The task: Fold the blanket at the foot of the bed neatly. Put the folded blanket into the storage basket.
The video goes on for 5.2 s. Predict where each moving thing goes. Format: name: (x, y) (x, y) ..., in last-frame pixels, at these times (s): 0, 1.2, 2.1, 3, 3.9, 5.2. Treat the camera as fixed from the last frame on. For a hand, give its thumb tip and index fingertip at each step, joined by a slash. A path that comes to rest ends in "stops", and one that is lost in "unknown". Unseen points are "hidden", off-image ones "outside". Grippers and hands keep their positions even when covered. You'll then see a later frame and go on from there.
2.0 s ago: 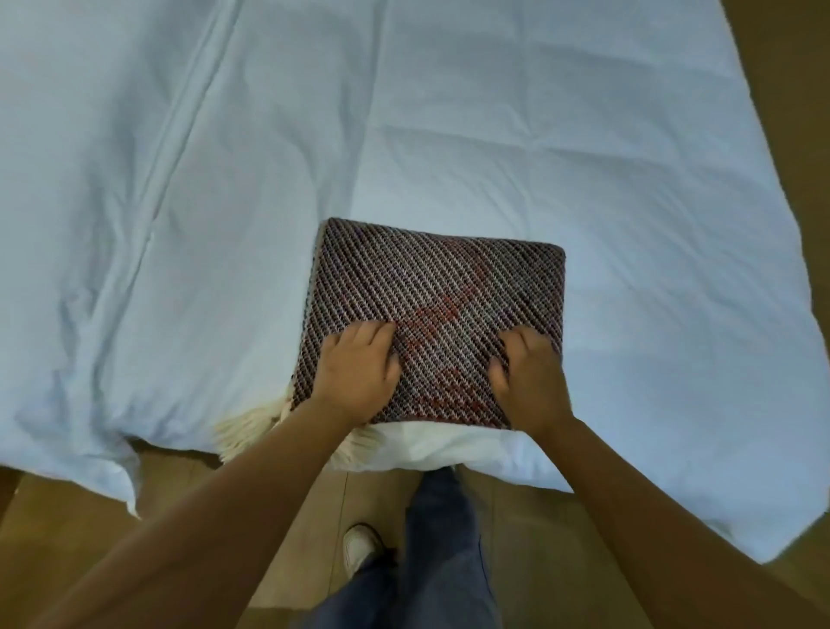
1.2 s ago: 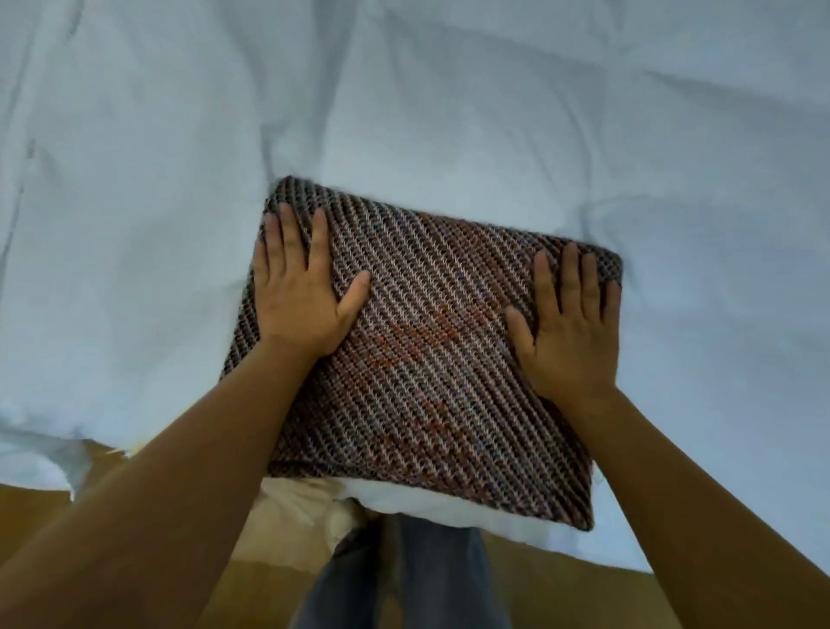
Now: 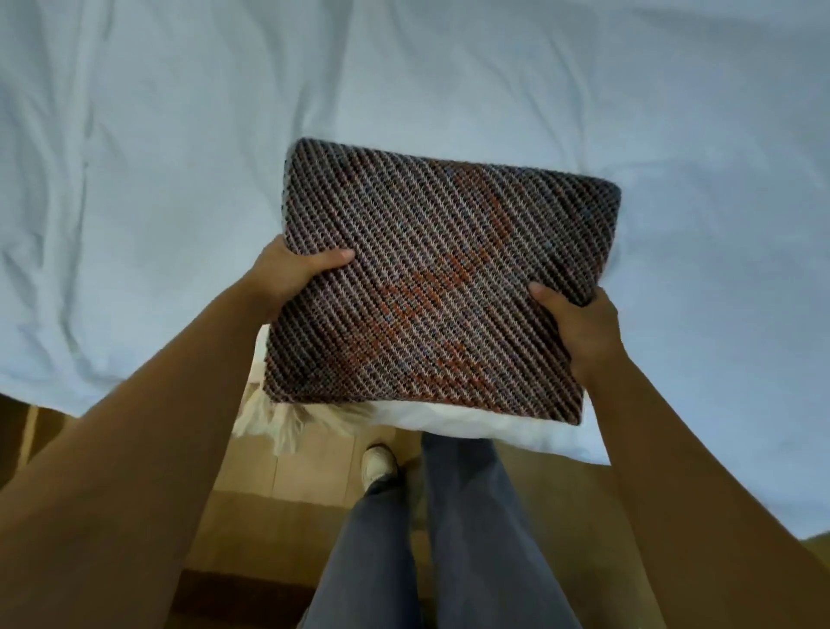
dark woven blanket with rust pattern: (441, 283) outside outside outside hidden hidden
left hand: (353, 251)/(322, 238) outside unknown
right hand: (527, 282)/(564, 279) outside unknown

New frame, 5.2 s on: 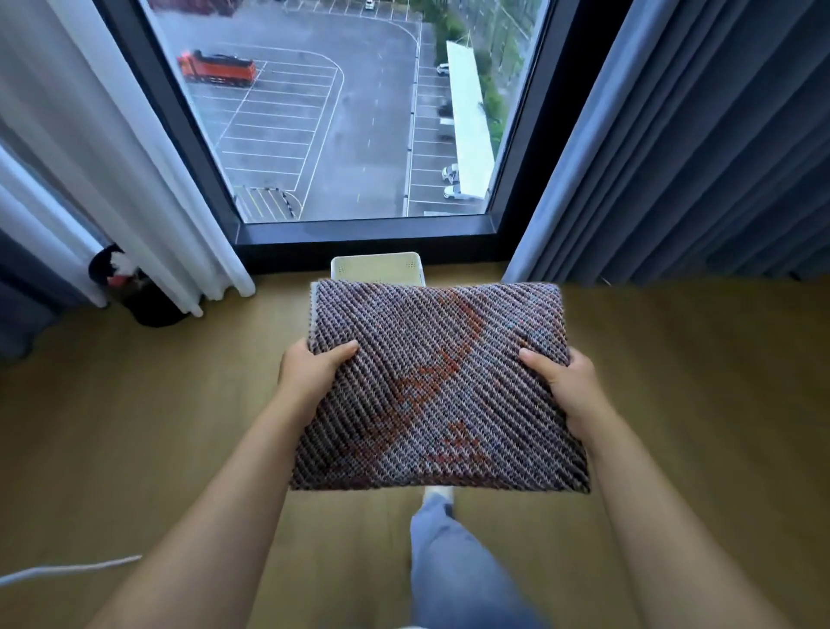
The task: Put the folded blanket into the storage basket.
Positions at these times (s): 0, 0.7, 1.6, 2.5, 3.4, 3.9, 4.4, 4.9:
dark woven blanket with rust pattern: (438, 385) (427, 201) (382, 280) (380, 289) (380, 293) (383, 275) stops
left hand: (359, 339)/(342, 333) (377, 197)/(370, 193) (348, 279)/(339, 279) (372, 311)/(355, 287) (370, 308)/(362, 277) (386, 273)/(376, 263) (448, 221)/(451, 212) (599, 421)/(634, 408)
right hand: (519, 350)/(531, 342) (463, 182)/(474, 184) (411, 277)/(419, 275) (396, 311)/(392, 283) (399, 305)/(390, 275) (403, 267)/(401, 261) (455, 225)/(469, 217) (612, 459)/(664, 471)

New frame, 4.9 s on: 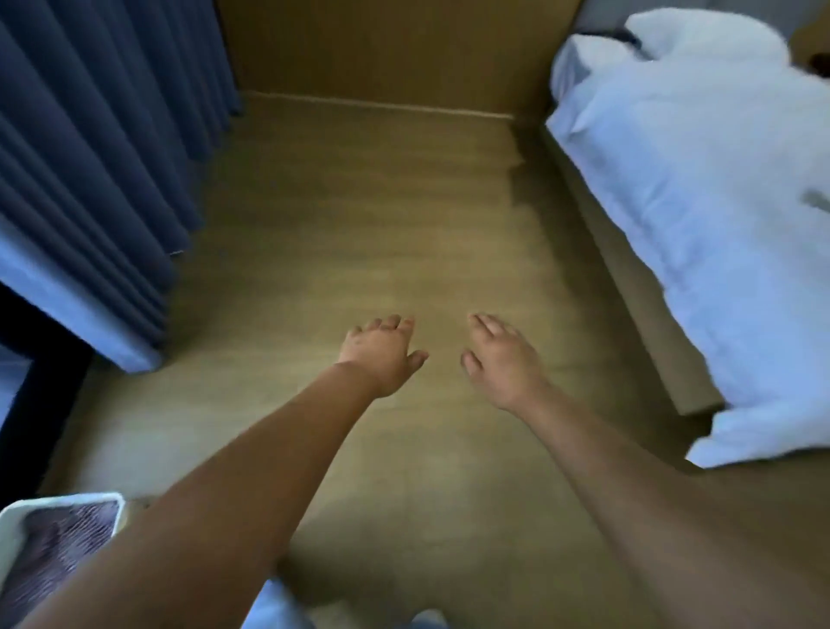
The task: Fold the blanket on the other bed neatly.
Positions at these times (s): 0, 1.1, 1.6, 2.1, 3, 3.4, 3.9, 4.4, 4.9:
geometric patterned blanket with tassels: hidden outside outside outside outside outside (818, 196) outside outside
left hand: (428, 345)/(412, 308) outside outside outside outside (774, 139)/(767, 142) (705, 131)/(703, 126) (765, 207)/(782, 212) (769, 238)/(778, 249)
right hand: (462, 346)/(470, 308) outside outside outside outside (781, 158)/(778, 158) (710, 140)/(709, 141) (775, 228)/(787, 235) (804, 272)/(798, 278)

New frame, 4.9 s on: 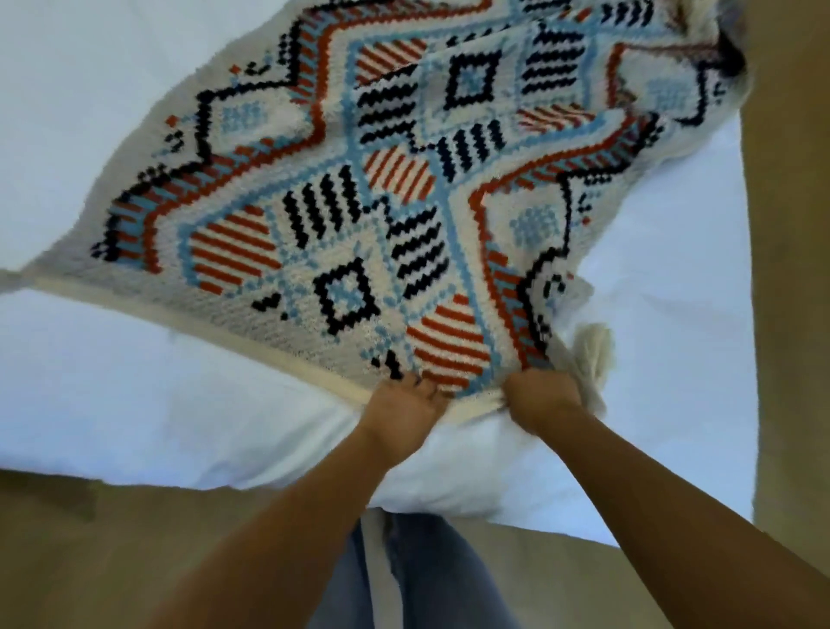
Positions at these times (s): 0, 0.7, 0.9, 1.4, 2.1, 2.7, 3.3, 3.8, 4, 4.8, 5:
geometric patterned blanket with tassels: (421, 149) (421, 181) (418, 180) (437, 191) (456, 139) stops
left hand: (421, 403)/(444, 379) (527, 466)/(546, 412) (549, 481)/(561, 430) (545, 539)/(587, 482) (629, 529)/(654, 471) outside outside outside outside outside outside
right hand: (520, 391)/(517, 387) (564, 419)/(596, 414) (592, 423)/(599, 434) (588, 498)/(609, 512) (692, 559)/(686, 548) outside outside outside outside outside outside

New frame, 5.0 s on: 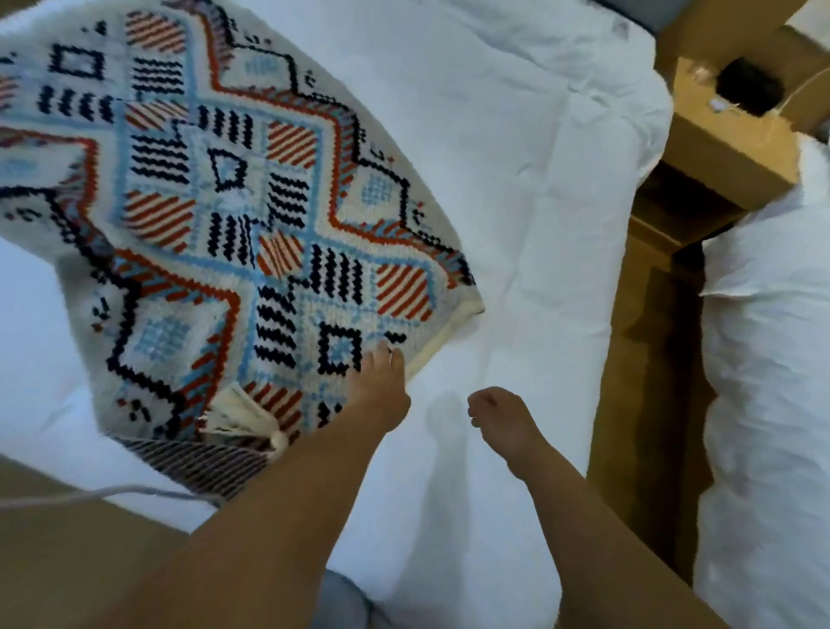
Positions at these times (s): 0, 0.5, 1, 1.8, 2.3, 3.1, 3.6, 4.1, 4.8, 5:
geometric patterned blanket with tassels: (233, 195) (234, 221) (286, 225) (289, 238) (312, 238) (299, 269) (297, 242) (275, 215) (213, 167) (216, 155)
left hand: (402, 388)/(393, 342) (395, 360)/(389, 331) (511, 350)/(511, 330) (453, 388)/(435, 366) (332, 519)/(329, 509) outside (230, 497)/(222, 508) (33, 335)/(28, 359) outside outside
right hand: (472, 397)/(468, 409) (465, 280)/(441, 286) (590, 247)/(589, 239) (491, 343)/(483, 329) (392, 502)/(359, 460) (372, 584)/(363, 573) (340, 448)/(337, 446) (172, 294)/(180, 296) outside outside

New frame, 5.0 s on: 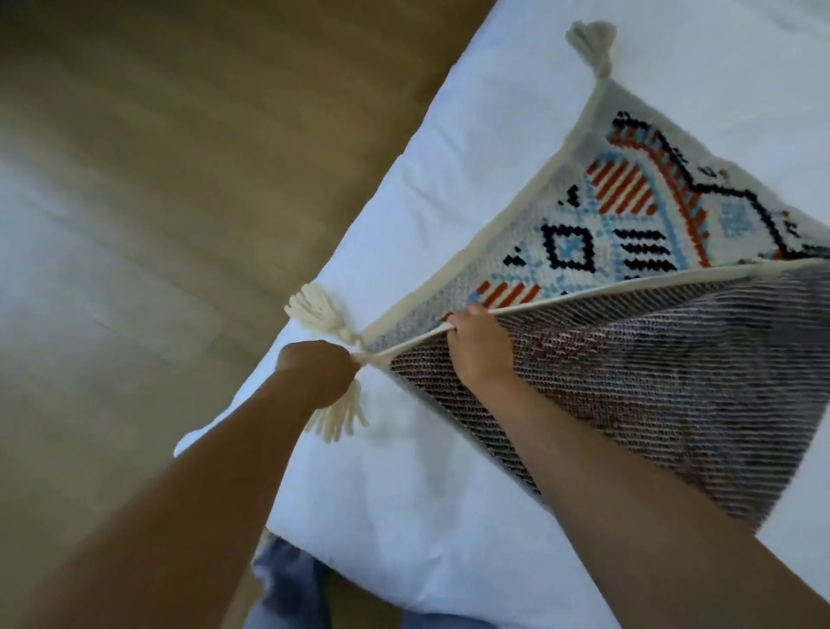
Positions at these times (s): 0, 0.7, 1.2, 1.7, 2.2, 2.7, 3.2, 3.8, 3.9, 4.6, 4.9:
geometric patterned blanket with tassels: (635, 305) (535, 318) (574, 281) (604, 261) (665, 284) (683, 257) (669, 219) (686, 164) (690, 156) (686, 151) (662, 196)
left hand: (357, 355)/(346, 367) (333, 321)/(332, 311) (355, 256)/(359, 253) (458, 210)/(466, 214) (649, 208)/(645, 214) (723, 219)/(704, 236) (665, 159)/(672, 170) (598, 53)/(596, 55) (596, 65)/(600, 62) (596, 59)/(611, 67) (558, 126)/(597, 149)
right hand: (458, 319)/(453, 314) (416, 317)/(431, 308) (400, 310)/(432, 310) (490, 261)/(497, 279) (652, 254)/(676, 270) (675, 226)/(676, 229) (599, 160)/(619, 158) (570, 118)/(575, 126) (578, 105)/(586, 115) (580, 90)/(604, 99) (553, 153)/(569, 165)

